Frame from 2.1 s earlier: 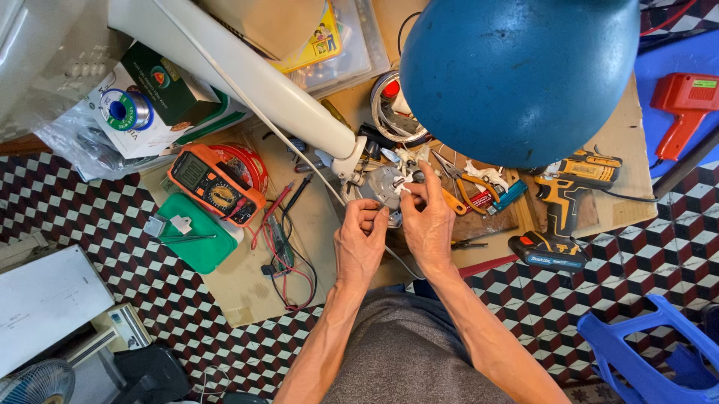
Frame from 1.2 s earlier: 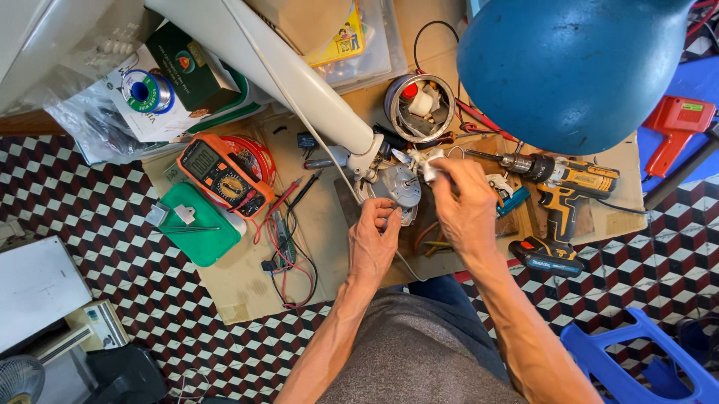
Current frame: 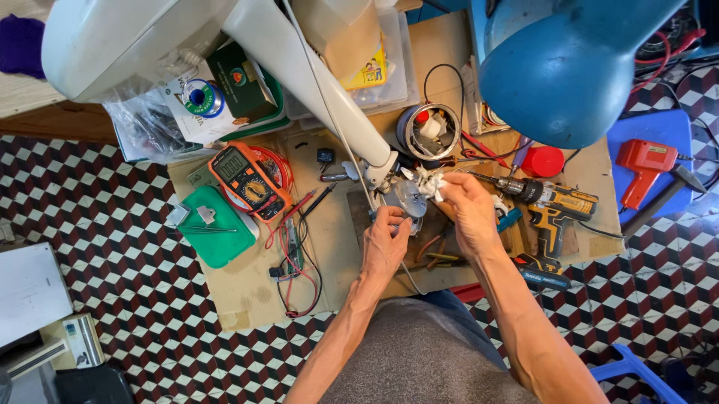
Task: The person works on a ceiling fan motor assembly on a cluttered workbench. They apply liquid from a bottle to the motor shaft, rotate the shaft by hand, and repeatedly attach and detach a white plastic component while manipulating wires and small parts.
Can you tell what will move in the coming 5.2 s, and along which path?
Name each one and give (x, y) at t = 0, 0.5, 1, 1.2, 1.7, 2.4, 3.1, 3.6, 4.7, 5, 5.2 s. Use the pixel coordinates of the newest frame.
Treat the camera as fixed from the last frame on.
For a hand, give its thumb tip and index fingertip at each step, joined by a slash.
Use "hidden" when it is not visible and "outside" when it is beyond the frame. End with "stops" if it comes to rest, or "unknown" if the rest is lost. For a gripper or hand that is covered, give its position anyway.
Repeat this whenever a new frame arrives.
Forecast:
small white crumpled wad: (431, 184) (445, 230) (444, 264) (454, 265) (491, 280) (507, 298) outside outside outside outside outside
left hand: (409, 220)/(399, 212) (431, 243)/(438, 217) (439, 268)/(439, 260) (449, 272)/(451, 262) (474, 300)/(472, 295) (494, 354)/(512, 329) outside outside outside outside outside
right hand: (443, 186)/(440, 176) (459, 226)/(454, 214) (461, 273)/(443, 265) (469, 274)/(459, 270) (495, 283)/(488, 281) (508, 276)/(497, 268) outside outside outside outside outside

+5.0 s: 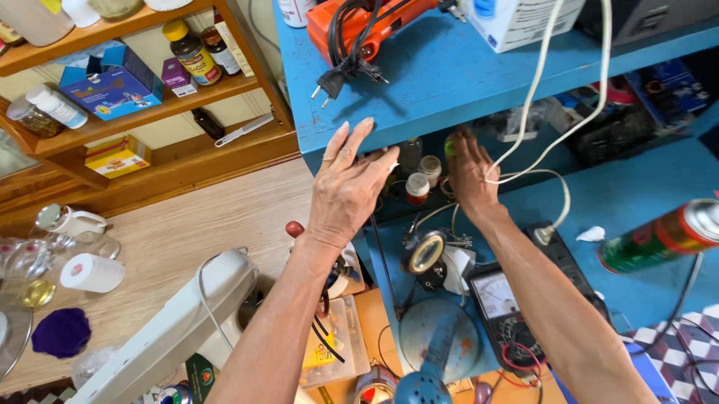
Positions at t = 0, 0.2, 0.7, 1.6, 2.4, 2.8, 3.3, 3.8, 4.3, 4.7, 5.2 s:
white electric fan with exposed motor: (225, 331) (225, 331) (225, 331) (225, 331) (272, 323) (267, 327) (259, 329) (252, 328) (256, 331) stops
small white crumpled wad: (393, 166) (372, 214) (333, 339) outside hidden hidden hidden hidden hidden hidden hidden
clear oil bottle with green cap: (453, 151) (432, 226) outside outside outside outside outside outside outside outside outside
left hand: (386, 166)/(394, 149) (369, 210)/(371, 196) outside outside (345, 383)/(337, 376) (331, 392)/(332, 384) (324, 398)/(331, 385) (319, 401)/(327, 384) outside/(329, 389) stops
right hand: (451, 153)/(456, 136) (435, 233)/(442, 210) outside outside outside outside outside outside outside outside outside

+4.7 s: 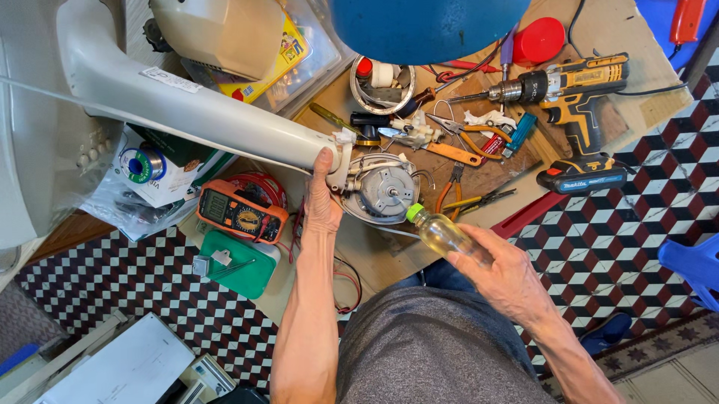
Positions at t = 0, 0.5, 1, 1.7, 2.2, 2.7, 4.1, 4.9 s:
clear oil bottle with green cap: (445, 237) (445, 239) (443, 242) (476, 195) (449, 187) stops
looped metal wire tool: (444, 113) (444, 113) (444, 113) (444, 113) (444, 113) (438, 110) (476, 262) (429, 248)
right hand: (453, 256)/(460, 228) (449, 262)/(456, 231) (446, 265)/(458, 234) (455, 209)/(477, 177) (491, 160)/(491, 145) (449, 111)/(457, 110) (460, 260)/(456, 237) (412, 250)/(414, 246)

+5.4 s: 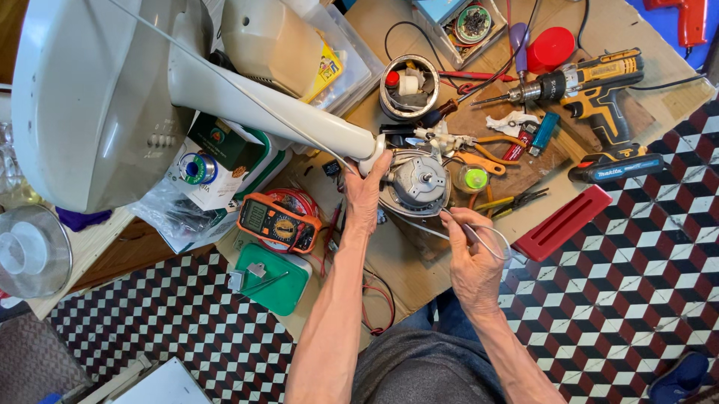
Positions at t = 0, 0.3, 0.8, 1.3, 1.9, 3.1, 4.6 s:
looped metal wire tool: (483, 237) (476, 216) (474, 205) (472, 190) (464, 219) (471, 191) (525, 133)
left hand: (387, 157)/(375, 142) (385, 156)/(374, 144) (380, 157)/(368, 142) (376, 157)/(367, 151) (375, 158)/(363, 146) (371, 159)/(360, 148) (375, 157)/(365, 143)
right hand: (454, 224)/(454, 215) (448, 203)/(446, 193) (441, 194)/(440, 188) (439, 188)/(442, 185) (434, 202)/(433, 194) (433, 185)/(430, 181) (509, 166)/(515, 160)

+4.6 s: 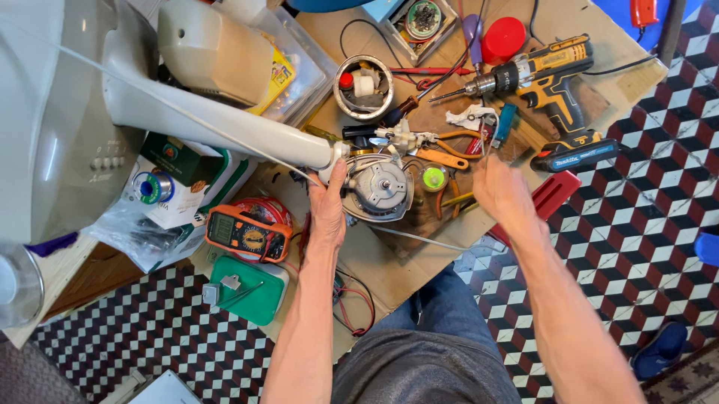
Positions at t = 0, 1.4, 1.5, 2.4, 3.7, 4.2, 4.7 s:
clear oil bottle with green cap: (434, 180) (429, 249) (429, 248) (419, 253) stops
looped metal wire tool: (489, 132) (462, 122) stops
right hand: (475, 166)/(481, 159) (415, 242)/(430, 247) (416, 241)/(432, 246) (407, 243)/(427, 262) stops

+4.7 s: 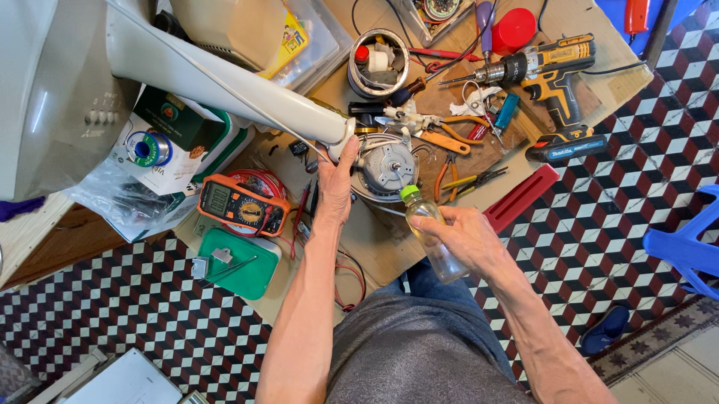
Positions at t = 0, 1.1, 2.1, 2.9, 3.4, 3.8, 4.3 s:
white electric fan with exposed motor: (225, 86) (224, 88) (227, 88) (219, 91) (230, 99) (242, 100) (252, 101)
clear oil bottle with green cap: (431, 232) (432, 233) (457, 244) (448, 163) (440, 158) stops
right hand: (415, 222)/(432, 243) (414, 221)/(431, 243) (444, 241)/(442, 230) (436, 173)/(457, 145) (414, 204)/(417, 184) (393, 189)/(398, 182) (391, 174)/(410, 184)

